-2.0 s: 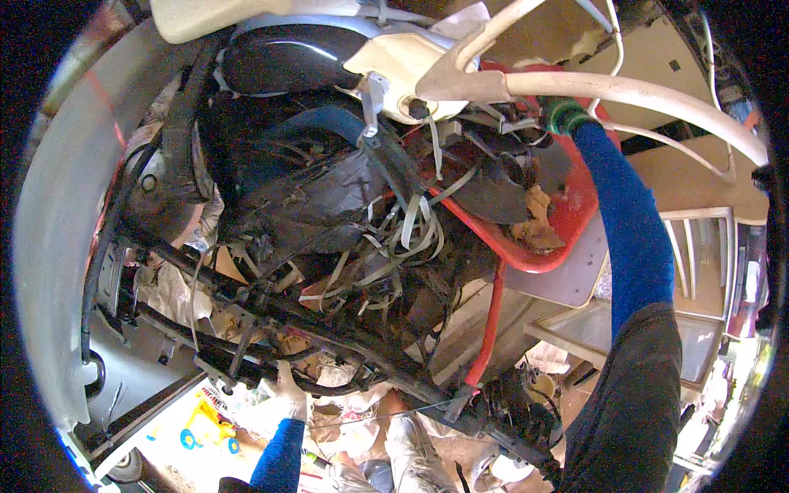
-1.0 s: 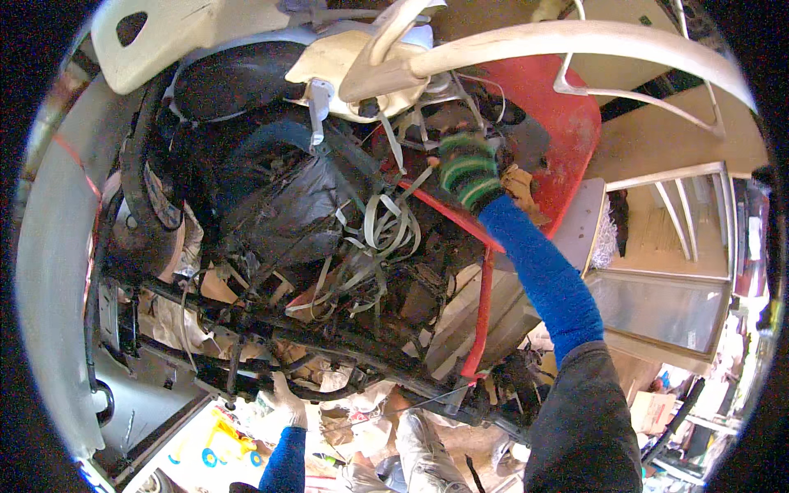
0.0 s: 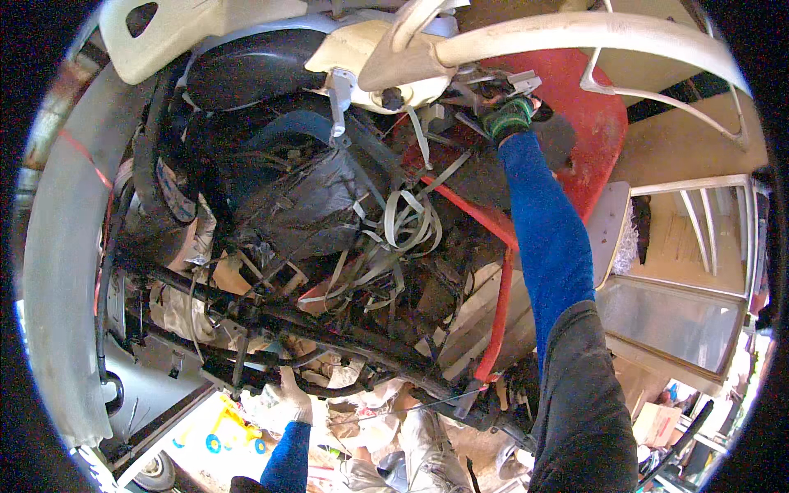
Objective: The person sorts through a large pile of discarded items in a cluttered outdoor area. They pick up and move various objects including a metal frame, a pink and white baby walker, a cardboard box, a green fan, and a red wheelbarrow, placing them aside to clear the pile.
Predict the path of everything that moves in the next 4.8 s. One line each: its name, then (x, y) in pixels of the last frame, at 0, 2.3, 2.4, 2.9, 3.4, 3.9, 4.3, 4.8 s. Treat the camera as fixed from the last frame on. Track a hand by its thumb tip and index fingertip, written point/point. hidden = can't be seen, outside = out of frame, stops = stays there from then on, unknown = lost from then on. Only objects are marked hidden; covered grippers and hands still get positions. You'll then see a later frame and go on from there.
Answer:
black fan with motor and bent metal bracket: (545, 138) (576, 211) (576, 211) (576, 211) (576, 211) (519, 291) (497, 331) (474, 393)
black three-blade fan: (475, 175) (474, 212) (473, 212) (484, 215) (449, 242) stops
left hand: (287, 374)/(275, 367) (282, 360)/(274, 361) stops
right hand: (535, 91)/(504, 67) (439, 266)/(436, 258) (436, 265)/(433, 258) (449, 265)/(441, 255) (436, 289)/(426, 281) (516, 272)/(536, 252) (515, 303)/(519, 298) (494, 385)/(498, 375)

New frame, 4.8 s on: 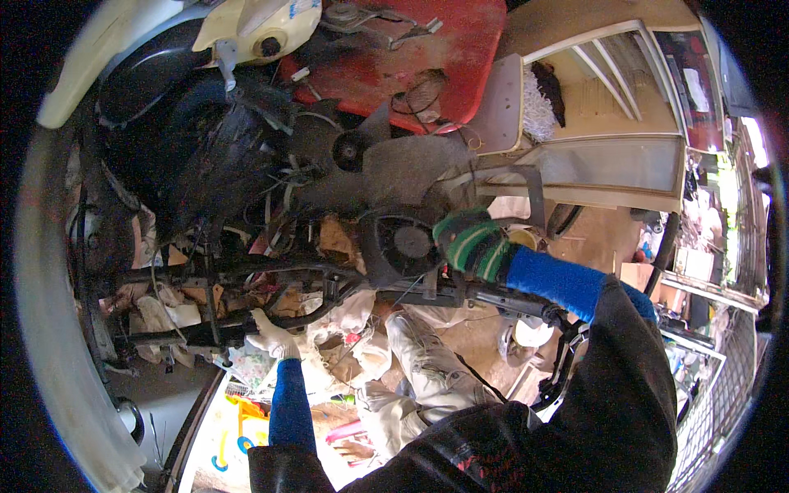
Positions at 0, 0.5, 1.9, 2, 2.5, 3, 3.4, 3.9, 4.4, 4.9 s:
black fan with motor and bent metal bracket: (413, 240) (453, 256) (495, 210) (494, 208) (495, 207) (497, 213) (480, 220) (422, 286) (428, 298) (340, 421)
left hand: (253, 312)/(250, 319) (256, 312)/(253, 318) (251, 315)/(244, 318) (248, 316)/(245, 318) (274, 318)/(267, 321) (444, 273)/(422, 257) (370, 315)/(347, 313) (320, 344)/(302, 342) (375, 389)/(403, 354) (330, 417)/(343, 414)
right hand: (444, 249)/(443, 239) (486, 265)/(491, 258) (510, 212)/(505, 218) (510, 212)/(503, 217) (507, 211)/(498, 217) (494, 249)/(496, 246) (508, 227)/(518, 221) (464, 252)/(480, 233) (459, 228)/(466, 249) (393, 327)/(397, 338)

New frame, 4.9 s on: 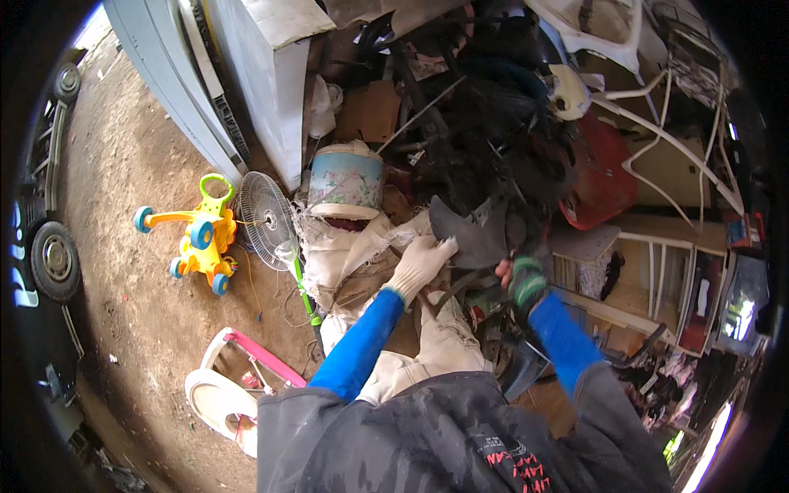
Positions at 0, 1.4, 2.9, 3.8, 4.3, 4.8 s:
black fan with motor and bent metal bracket: (483, 240) (438, 267) (436, 292) (362, 209) (337, 164) (360, 178)
left hand: (451, 244)/(444, 260) (399, 284)/(396, 279) (371, 342)/(360, 333) (391, 278)/(390, 270) (434, 227)/(410, 221) (427, 224)/(407, 227)
right hand: (514, 250)/(503, 263) (460, 275)/(472, 269) (468, 320)/(475, 324) (341, 275)/(345, 270) (327, 199)/(326, 197) (377, 227)/(374, 218)

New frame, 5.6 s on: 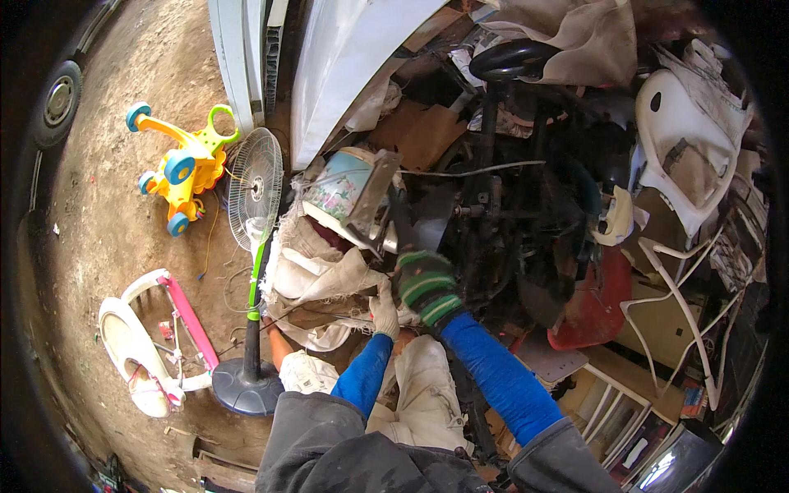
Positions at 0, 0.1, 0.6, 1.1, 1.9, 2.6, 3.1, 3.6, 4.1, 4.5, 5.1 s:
black fan with motor and bent metal bracket: (397, 219) (392, 215) (391, 184) (415, 182) (451, 181) (451, 181) (451, 181) hidden hidden hidden hidden
frosted glass cabinet door: (544, 436) (544, 436) (544, 436) (544, 436) (544, 436) (552, 442) (557, 437) (580, 433) (591, 426) (591, 421) (589, 412)
left hand: (387, 279)/(389, 277) (377, 272)/(376, 271) (367, 184)/(358, 191) (387, 185)/(393, 194) (352, 313)/(340, 293) (481, 380)/(484, 362) (512, 440)/(507, 427) (535, 389)/(543, 388) (539, 376)/(543, 379) (540, 378)/(543, 376) (542, 382)/(546, 379)
right hand: (398, 269)/(398, 257) (396, 249)/(396, 238) (385, 222)/(402, 200) (411, 352)/(421, 340) (455, 359)/(457, 350) (582, 465)/(570, 467) (587, 455)/(583, 466) (605, 444)/(596, 460) (613, 436)/(608, 449) (618, 426)/(616, 437) (627, 410)/(627, 419)

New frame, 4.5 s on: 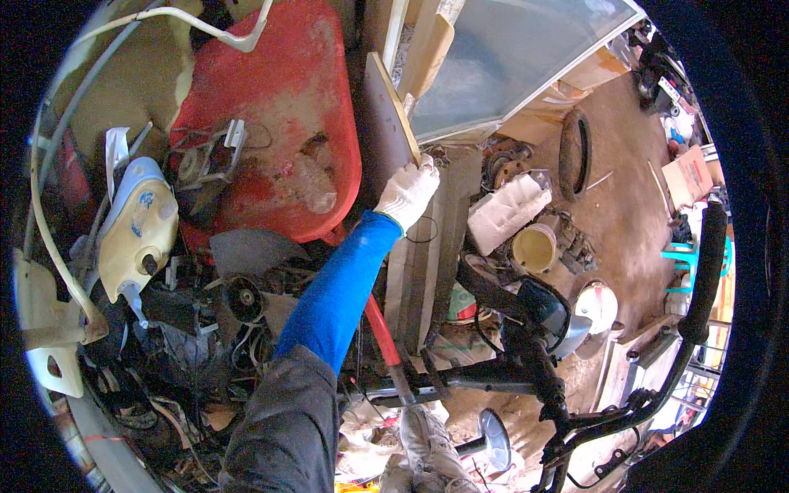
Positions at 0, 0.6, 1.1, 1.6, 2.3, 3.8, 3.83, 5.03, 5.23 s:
black three-blade fan: (244, 298) (244, 298) (244, 298) (244, 298) (244, 298) (247, 297) (244, 299) (253, 331) (250, 329)
frosted glass cabinet door: (518, 62) (493, 62) (489, 65) (488, 62) (514, 22) (499, 24) stops
left hand: (428, 179)/(424, 168) (434, 179)/(428, 163) (433, 188)/(435, 163) (449, 192)/(450, 157) (441, 332)/(420, 294) (375, 417)/(360, 403) (377, 417)/(362, 403) (227, 384)/(207, 385) (202, 362)/(178, 360)
right hand: outside outside outside outside (431, 68)/(448, 40) (278, 270)/(299, 260) (279, 279)/(301, 268) (305, 353)/(318, 344) (312, 339)/(324, 327)

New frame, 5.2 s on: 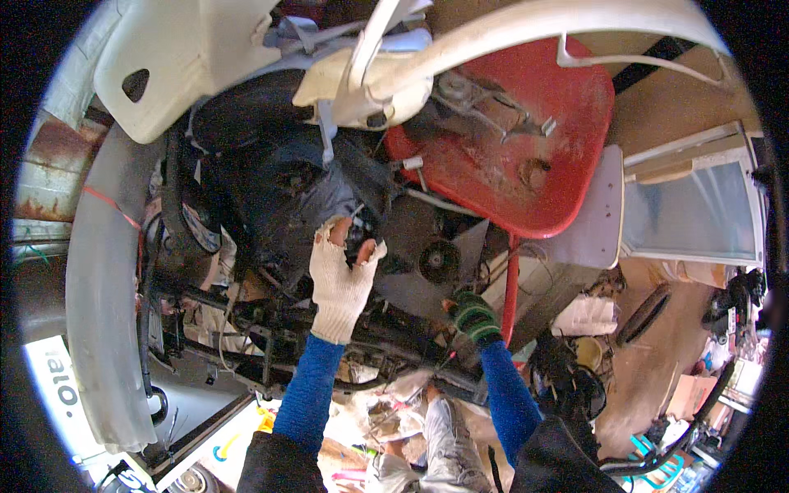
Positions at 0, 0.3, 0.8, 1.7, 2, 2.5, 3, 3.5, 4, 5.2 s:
fan with silver motor on metal frame: (475, 99) (475, 99) (475, 99) (476, 105) (468, 106) (463, 108) (454, 118) (583, 248) (653, 346) (608, 347)
white curved tubular frame: (518, 25) (518, 25) outside outside outside outside outside outside outside (323, 3)
left hand: (369, 244)/(348, 221) (404, 177)/(337, 108) (342, 10)/outside (259, 9)/outside outside outside outside (320, 1)/outside (316, 11)/outside (358, 9)/outside
right hand: (444, 300)/(456, 297) (445, 158)/(492, 94) (234, 19)/outside (527, 168)/(535, 158) (531, 147)/(532, 149) (510, 149)/(515, 153) (475, 185)/(465, 187) (601, 271)/(625, 278) (760, 304)/(765, 301) (688, 346)/(694, 340)

